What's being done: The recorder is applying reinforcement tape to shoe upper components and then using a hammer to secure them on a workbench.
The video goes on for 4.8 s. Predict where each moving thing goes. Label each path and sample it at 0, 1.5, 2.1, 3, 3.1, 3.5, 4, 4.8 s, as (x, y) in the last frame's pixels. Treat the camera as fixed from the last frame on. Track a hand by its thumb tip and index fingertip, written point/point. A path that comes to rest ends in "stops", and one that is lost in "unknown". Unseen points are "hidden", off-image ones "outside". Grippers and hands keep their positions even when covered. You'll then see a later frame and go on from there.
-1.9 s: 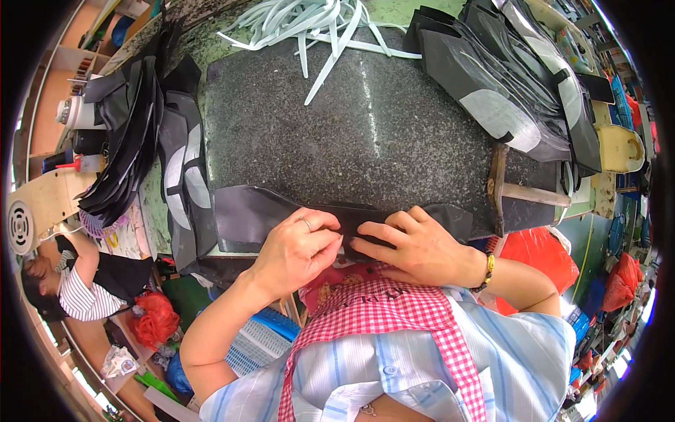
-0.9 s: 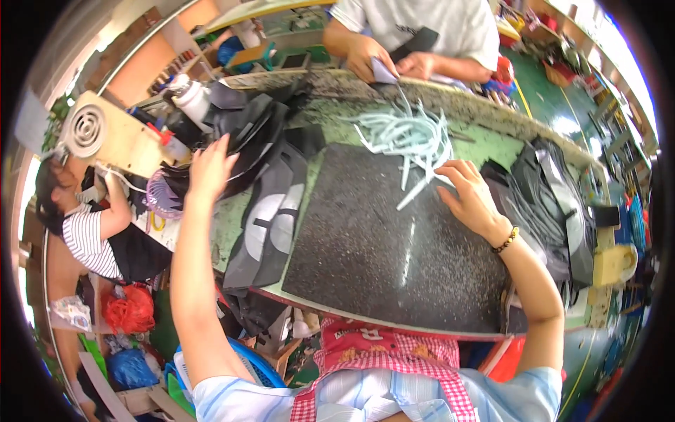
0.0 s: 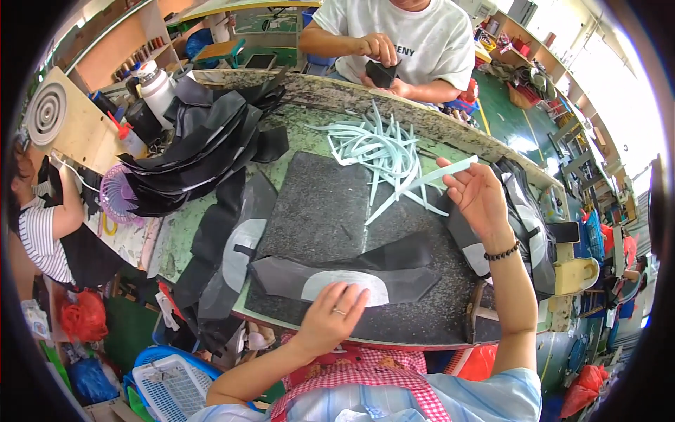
black and grey shoe upper with lining flap: (345, 279) (372, 302) (378, 305) (357, 307) (358, 305) (358, 306) (365, 303) (366, 309)
pale blue reinforcement tape strip: (439, 173) (407, 325) (387, 324) (366, 311) (365, 310) (367, 314) (358, 304) (365, 312)
left hand: (349, 313)/(363, 292) (371, 346)/(379, 333) (341, 325)/(341, 313) (312, 304)/(307, 304) (313, 303)/(307, 304) (311, 304)/(306, 303) (330, 329)/(340, 313) (357, 343)/(356, 329)
right hand: (474, 166)/(458, 164) (425, 301)/(397, 308) (388, 320)/(379, 314) (371, 314)/(374, 301) (372, 313)/(375, 300) (369, 320)/(374, 306) (367, 309)/(380, 295) (402, 311)/(407, 305)

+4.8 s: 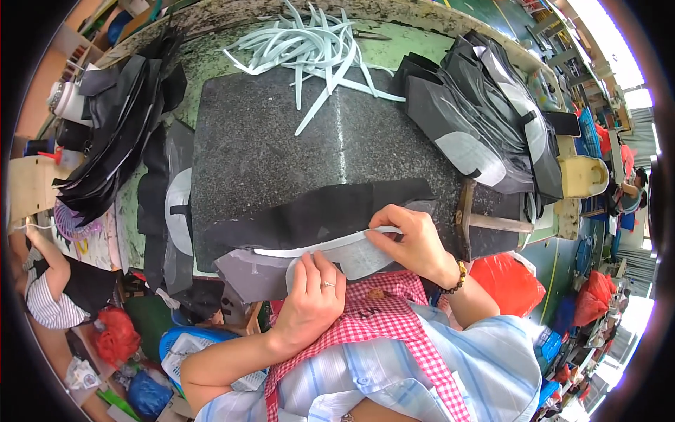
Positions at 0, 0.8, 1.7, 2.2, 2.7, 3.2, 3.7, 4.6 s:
black and grey shoe upper with lining flap: (327, 241) (329, 243) (324, 245) (316, 242) (311, 261) (317, 258) (305, 257) (312, 274)
pale blue reinforcement tape strip: (327, 245) (329, 250) (305, 249) (266, 250) (273, 260) (268, 261) (262, 254) hidden
left hand: (328, 283)/(322, 266) (347, 275)/(347, 245) (362, 248)/(356, 206) (350, 250)/(350, 231) (348, 269)/(358, 244) (300, 300)/(303, 280) (289, 291)/(291, 270) (279, 295)/(259, 269)
right hand: (371, 236)/(376, 227) (395, 230)/(400, 220) (390, 247)/(393, 235) (387, 264)/(379, 237) (406, 251)/(378, 231) (360, 286)/(359, 260) (304, 278)/(295, 247) (300, 291)/(270, 272)

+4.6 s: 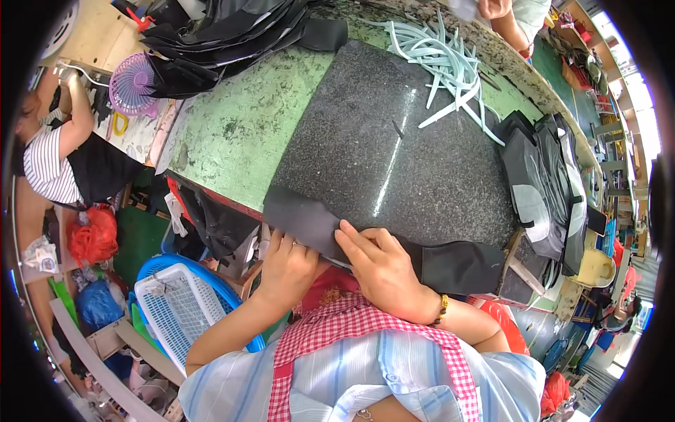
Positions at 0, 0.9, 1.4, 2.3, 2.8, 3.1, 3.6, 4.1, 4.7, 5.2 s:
black and grey shoe upper with lining flap: (374, 251) (369, 252) (380, 252) (373, 229) (385, 237) (377, 232) (238, 29) (243, 35) stops
grey shoe upper with light patch: hidden hidden hidden hidden hidden hidden hidden hidden (553, 211) (525, 208)
left hand: (323, 262)/(322, 227) (299, 193)/(283, 196) (322, 249)/(313, 211) (344, 254)/(361, 238) (355, 259)/(363, 245) (356, 261)/(364, 249) (252, 50)/(232, 39) unknown
right hand: (358, 263)/(344, 232) (341, 272)/(332, 236) (355, 272)/(343, 236) (389, 283)/(379, 249) (431, 289)/(419, 254) (433, 291)/(423, 260) (454, 242)/(457, 216) (547, 198)/(556, 180) (554, 196)/(556, 184) (547, 227)/(549, 222)

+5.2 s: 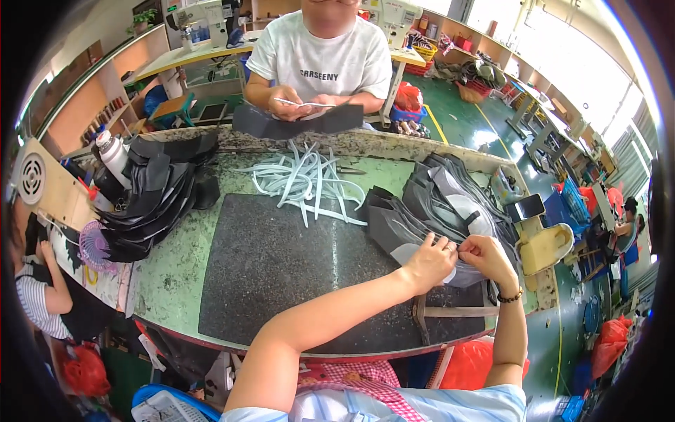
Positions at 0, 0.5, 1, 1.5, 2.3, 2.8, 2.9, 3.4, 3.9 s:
grey shoe upper with light patch: (420, 258) (423, 261) (420, 264) (415, 266) (235, 347) (285, 333) stops
hammer with wooden handle: (446, 311) (446, 311) (446, 311) (446, 311) (446, 311) (440, 316) (435, 317) (390, 321) (375, 304)
left hand: (441, 281)/(450, 254) (444, 267)/(454, 257) (424, 284)/(430, 276) (424, 291)/(431, 284) (272, 365)/(277, 358) (322, 325)/(318, 309) (322, 325)/(318, 311) (330, 313)/(332, 305) (322, 323)/(327, 310)
right hand: (463, 256)/(463, 251) (461, 258)/(464, 252) (450, 263)/(455, 255) (449, 267)/(457, 249) (453, 258)/(458, 240) (435, 329)/(434, 313) (428, 330)/(427, 314) (365, 331)/(359, 320) (357, 316)/(360, 308)

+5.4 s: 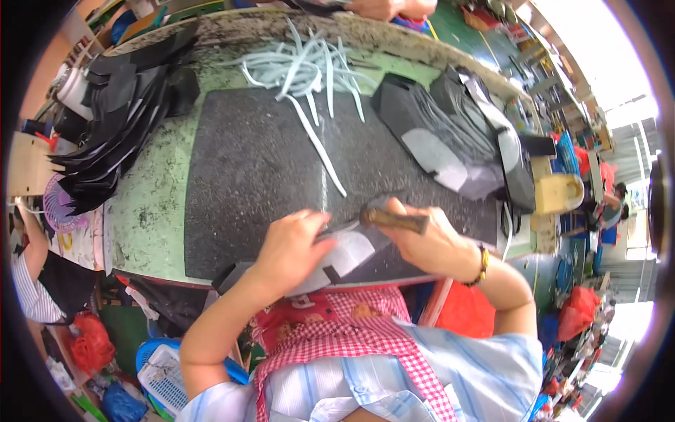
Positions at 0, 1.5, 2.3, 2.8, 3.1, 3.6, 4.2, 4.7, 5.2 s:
grey shoe upper with light patch: (322, 258) (317, 274) (347, 256) (336, 261) (333, 267) (328, 269) (338, 257) (184, 178) (184, 178)
hammer with wooden handle: (420, 227) (361, 262) (397, 217) (358, 234) (353, 253) (341, 246) (364, 208) (544, 164) (518, 160)
left hand: (330, 241)/(329, 224) (291, 271)/(293, 262) (296, 268)/(301, 260) (282, 271)/(286, 263) (284, 273)/(286, 265) (280, 281)/(273, 268) (333, 289)/(328, 255) (184, 226)/(169, 200) (454, 188)/(465, 160)
right hand: (388, 235)/(377, 222) (340, 263)/(321, 250) (360, 243)/(340, 234) (330, 253)/(316, 242) (324, 263)/(312, 252) (317, 262)/(308, 253) (323, 224)/(317, 212) (520, 151)/(529, 154) (484, 159)/(508, 138)

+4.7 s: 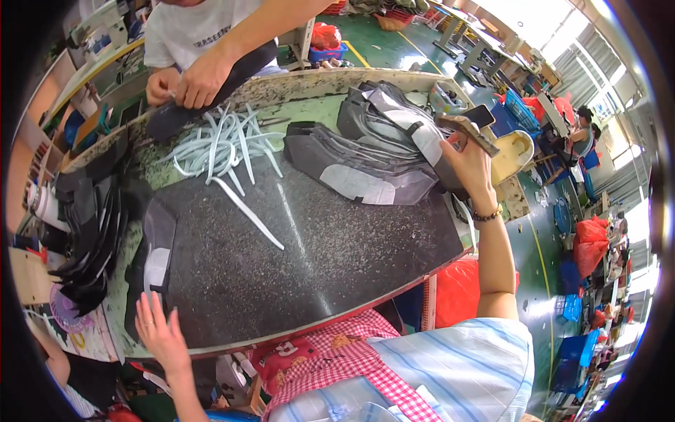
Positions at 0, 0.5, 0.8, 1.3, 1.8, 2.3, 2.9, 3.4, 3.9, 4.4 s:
grey shoe upper with light patch: (356, 183) (356, 183) (356, 183) (357, 194) (359, 210) (306, 309) (294, 316) (293, 315) (291, 319) (298, 321)
hammer with wooden handle: (467, 142) (439, 152) (431, 155) (391, 151) (383, 146) (412, 204) (397, 289) (399, 258) (394, 258) (374, 285)
left hand: (169, 310)/(151, 292) (389, 204)/(389, 175) (363, 194)/(354, 164) (360, 205)/(351, 180) (395, 226)/(387, 212) (308, 314)/(285, 302) (330, 274)/(331, 266) (328, 281)/(328, 276) (324, 302)/(326, 283) (310, 308)/(310, 295)
right hand: (440, 142)/(452, 140) (410, 164)/(426, 135) (397, 167)/(412, 134) (366, 179)/(365, 145) (363, 176)/(359, 144) (376, 212)/(365, 196) (370, 303)/(358, 293) (365, 267)/(367, 258) (357, 268)/(353, 259) (346, 295)/(334, 282)

